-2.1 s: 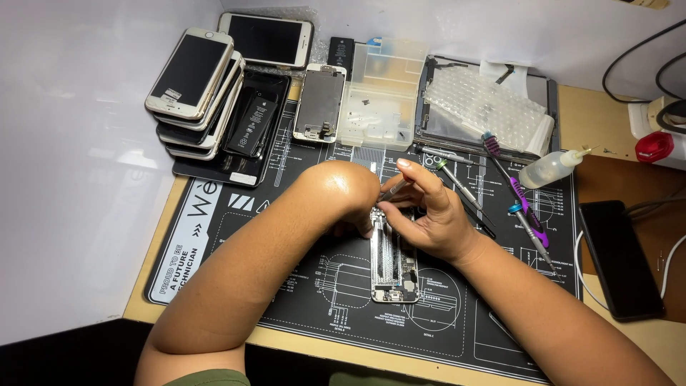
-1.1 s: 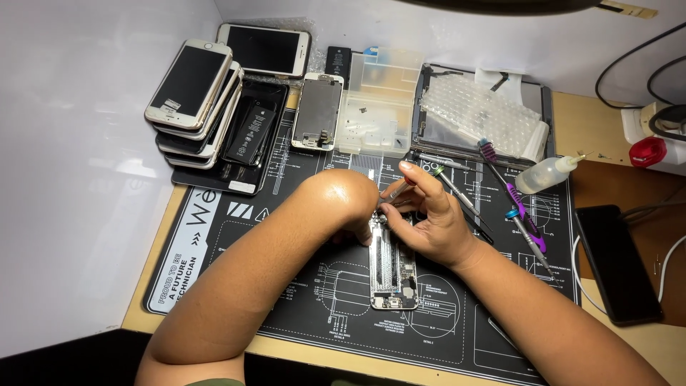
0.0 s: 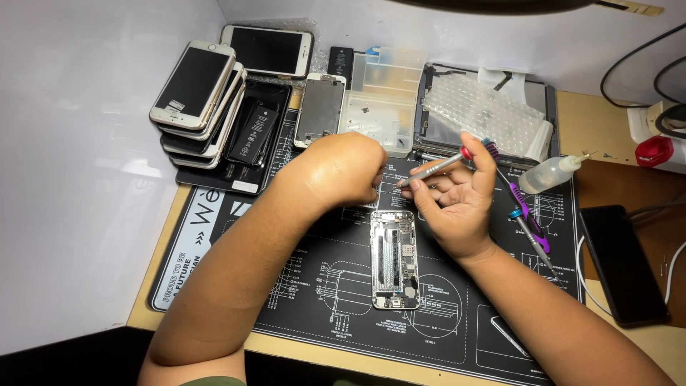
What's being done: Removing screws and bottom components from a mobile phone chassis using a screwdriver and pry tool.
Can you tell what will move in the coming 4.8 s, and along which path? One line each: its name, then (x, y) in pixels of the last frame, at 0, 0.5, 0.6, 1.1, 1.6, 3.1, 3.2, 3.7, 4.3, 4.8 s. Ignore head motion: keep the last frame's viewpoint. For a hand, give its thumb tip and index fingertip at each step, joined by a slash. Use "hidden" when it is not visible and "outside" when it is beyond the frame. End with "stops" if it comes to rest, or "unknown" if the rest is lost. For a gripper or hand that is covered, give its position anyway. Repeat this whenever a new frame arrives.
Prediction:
silver precision screwdriver with red cap: (435, 169) (459, 165) (458, 163) (456, 163) (456, 164) (450, 169) (450, 168) (451, 167) (449, 168) (403, 200)
left hand: (371, 196)/(367, 184) (382, 176)/(370, 175) (374, 149)/(364, 157) (354, 103)/(348, 113) (353, 125)/(347, 130) (356, 136)/(354, 132) (351, 136)/(348, 133) (349, 141)/(345, 137) (348, 123)/(344, 123) (355, 199)/(354, 194)
right hand: (417, 184)/(471, 135) (433, 175)/(511, 137) (434, 174)/(509, 136) (432, 176)/(493, 137) (429, 174)/(500, 135) (428, 179)/(494, 139) (429, 179)/(495, 140) (428, 179)/(493, 138) (427, 180)/(489, 139) (397, 213)/(414, 172)

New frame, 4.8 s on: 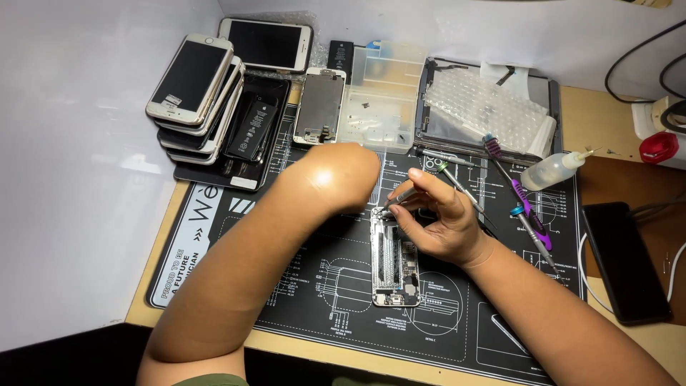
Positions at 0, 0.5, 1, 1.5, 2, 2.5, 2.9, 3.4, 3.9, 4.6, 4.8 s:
left hand: (354, 196)/(353, 191) (348, 225)/(352, 201) (366, 241)/(350, 217) (368, 240)/(353, 209) (369, 237)/(352, 207) (369, 238)/(351, 207) (369, 237)/(352, 206) (370, 236)/(352, 205) (360, 235)/(352, 204) (357, 236)/(350, 202) (354, 233)/(351, 202)
right hand: (396, 210)/(413, 168) (391, 206)/(399, 168) (385, 209)/(387, 175) (383, 210)/(388, 171) (386, 206)/(397, 161) (387, 210)/(402, 161) (389, 206)/(404, 160) (392, 206)/(409, 156) (392, 208)/(413, 153) (395, 207)/(418, 156) (395, 205)/(426, 152)

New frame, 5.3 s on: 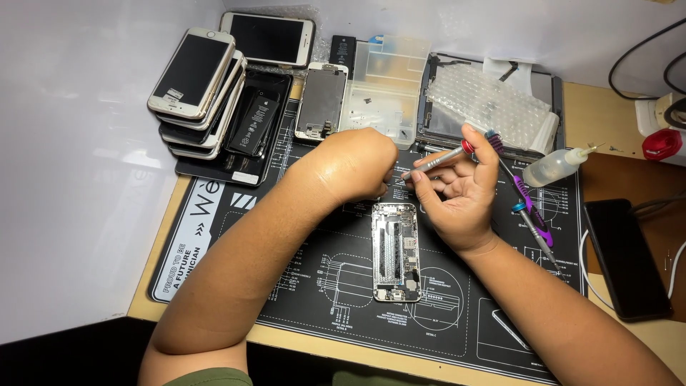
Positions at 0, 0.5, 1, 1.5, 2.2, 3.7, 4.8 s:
silver precision screwdriver with red cap: (438, 162) (450, 159) (449, 159) (447, 159) (436, 167) (402, 194) (400, 192)
left hand: (381, 190)/(378, 185) (364, 126)/(363, 126) (354, 131)/(351, 129) (353, 131)/(346, 121) (340, 117)/(349, 121) (370, 223)/(356, 194) (371, 221)/(359, 195)
right hand: (418, 174)/(471, 127) (425, 170)/(488, 128) (426, 169)/(488, 127) (424, 170)/(487, 127) (418, 183)/(459, 137) (393, 202)/(401, 169) (391, 207)/(405, 162)

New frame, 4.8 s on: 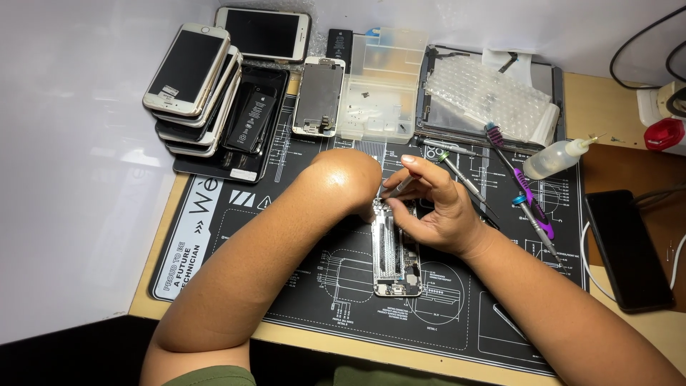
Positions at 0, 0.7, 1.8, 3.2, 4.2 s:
silver precision screwdriver with red cap: (399, 187) (404, 182) (426, 168) (422, 166) (463, 145)
left hand: (370, 217)/(358, 190) (360, 208)/(362, 189) (368, 192)/(370, 184) (383, 193)/(381, 194) (390, 111)/(386, 109)
right hand: (390, 202)/(403, 156) (396, 193)/(411, 145) (409, 183)/(447, 131) (405, 185)/(434, 132) (442, 150)/(505, 114)

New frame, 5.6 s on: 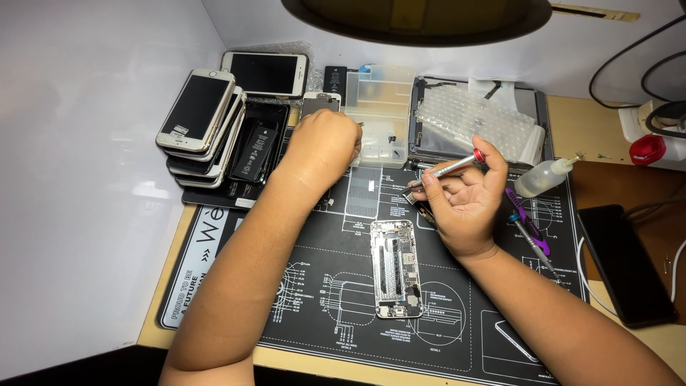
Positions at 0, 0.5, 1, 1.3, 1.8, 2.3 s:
silver precision screwdriver with red cap: (447, 170) (444, 171) (443, 171) (422, 188) (413, 195) (419, 193)
left hand: (348, 149)/(346, 152) (346, 148)/(345, 152) (348, 139)/(347, 145) (358, 169)/(352, 169) (365, 223)/(367, 219) (371, 217)/(374, 208)
right hand: (429, 176)/(481, 139) (426, 177)/(476, 138) (424, 178)/(473, 139) (407, 199)/(444, 150) (403, 208)/(423, 160) (408, 204)/(429, 158)

